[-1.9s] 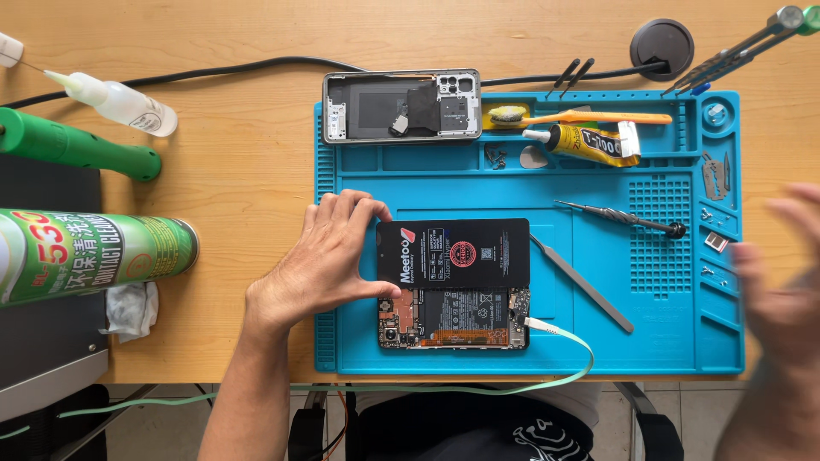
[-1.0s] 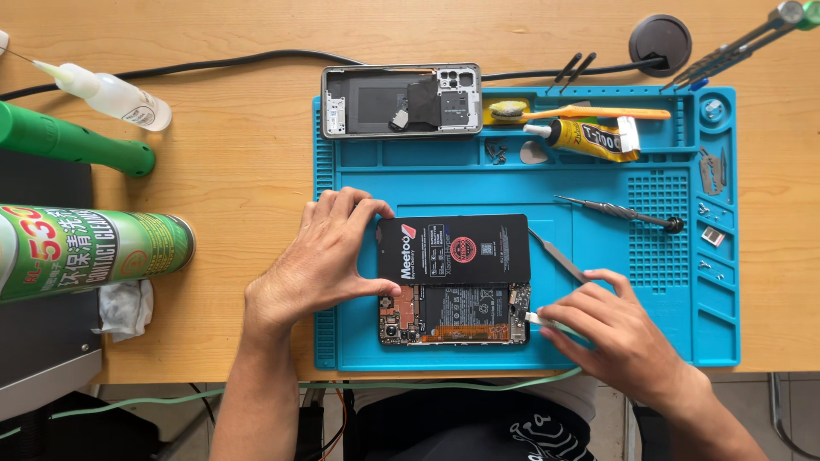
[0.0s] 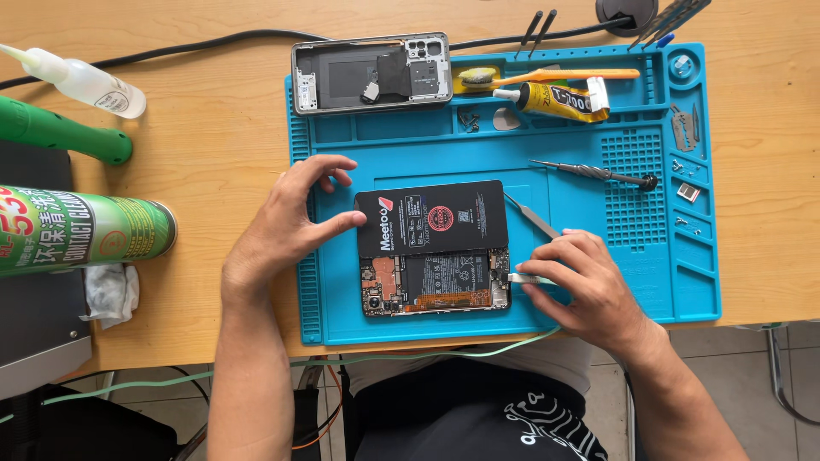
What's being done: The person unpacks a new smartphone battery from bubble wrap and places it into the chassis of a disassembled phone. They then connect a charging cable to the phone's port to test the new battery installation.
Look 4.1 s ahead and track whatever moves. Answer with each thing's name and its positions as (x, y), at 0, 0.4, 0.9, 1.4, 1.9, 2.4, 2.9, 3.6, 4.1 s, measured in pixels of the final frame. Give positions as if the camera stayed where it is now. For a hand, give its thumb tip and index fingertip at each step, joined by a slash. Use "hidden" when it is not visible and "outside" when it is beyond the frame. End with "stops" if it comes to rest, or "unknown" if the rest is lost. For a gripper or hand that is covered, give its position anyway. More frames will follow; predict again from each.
metal tweezers: (541, 225) (541, 225) (541, 225) (567, 222) (577, 211) stops
left hand: (365, 227)/(357, 172) (355, 153)/(349, 142) (362, 165)/(355, 160) (356, 163)/(352, 162) (360, 187)/(379, 177) (356, 187)/(384, 174) (364, 210)/(373, 175) (360, 176)/(366, 153) (351, 165)/(354, 149)
right hand: (524, 291)/(522, 278) (555, 298)/(556, 257) (509, 212)/(500, 176) (550, 216)/(543, 184) (477, 260)/(463, 181) (477, 260)/(464, 184) (475, 259)/(459, 187) (606, 390)/(586, 358) (629, 195)/(635, 175)

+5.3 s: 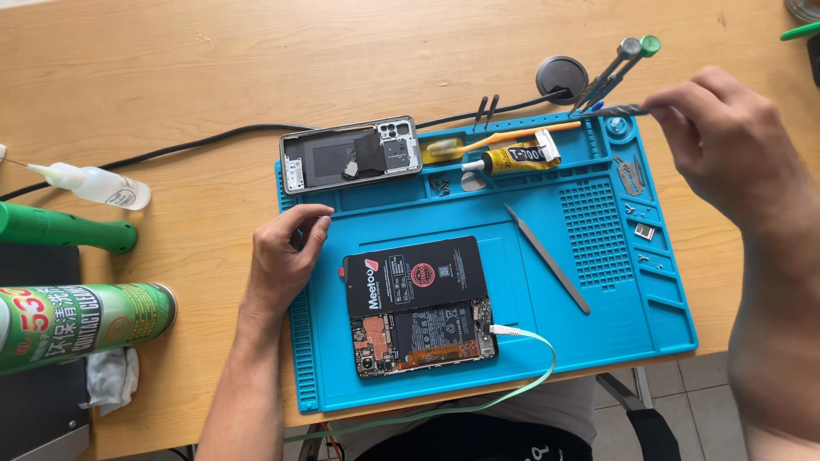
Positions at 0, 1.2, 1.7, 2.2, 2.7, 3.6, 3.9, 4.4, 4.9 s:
dark precision screwdriver: (620, 110) (585, 85) stops
left hand: (330, 226)/(334, 220) (288, 210)/(261, 174) (263, 195)/(257, 176) (269, 188)/(265, 173) stops
right hand: (657, 115)/(650, 113) (556, 300)/(558, 239) (548, 309)/(537, 255) (413, 328)/(390, 291) (497, 211)/(482, 183) (483, 245)/(457, 250) (485, 251)/(459, 257) (483, 237)/(458, 238) (478, 248)/(457, 245)

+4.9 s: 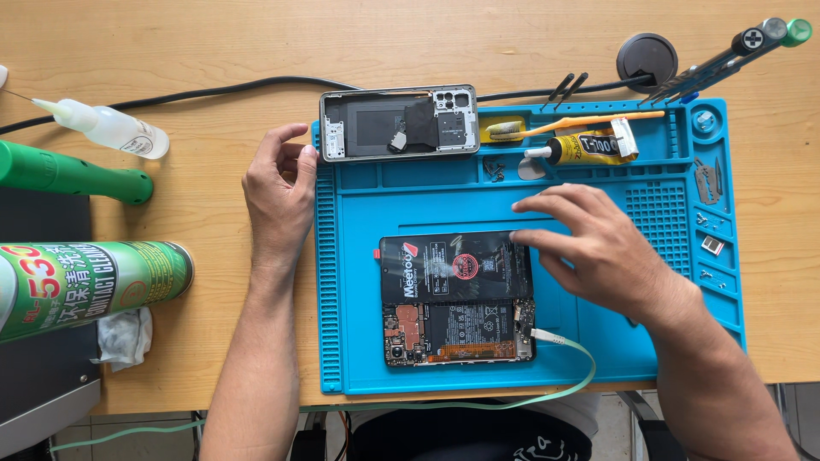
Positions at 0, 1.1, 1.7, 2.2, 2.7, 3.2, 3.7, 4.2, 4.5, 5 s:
right hand: (536, 249)/(514, 243) (540, 272)/(510, 281) (549, 261)/(514, 264) (541, 284)/(512, 284) (485, 311)/(460, 288) (476, 302)/(454, 264) (499, 284)/(473, 277) (519, 278)/(487, 273) (516, 263)/(489, 249) (521, 290)/(501, 289)

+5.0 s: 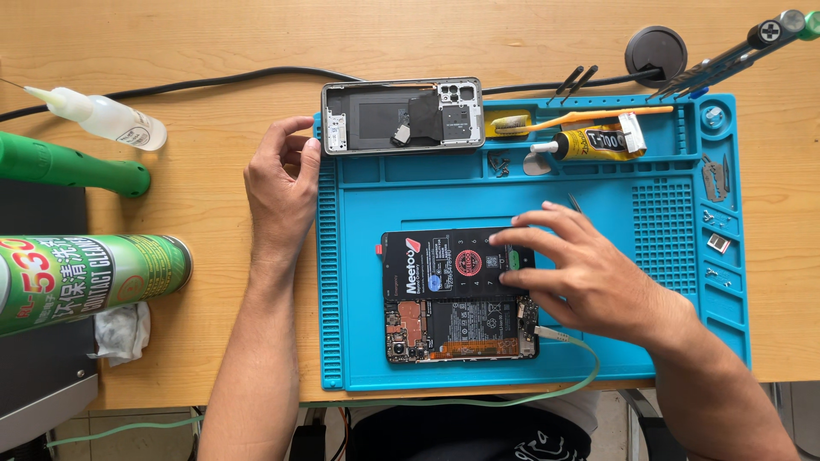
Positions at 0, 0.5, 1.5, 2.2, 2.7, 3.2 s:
mint green charging cable with white plug: (587, 347) (587, 347) (587, 347) (587, 347) (585, 366) (583, 364)
right hand: (525, 287)/(505, 286) (530, 294)/(505, 291) (567, 241)/(540, 231) outside (539, 350)/(546, 334) (539, 338)/(545, 340)

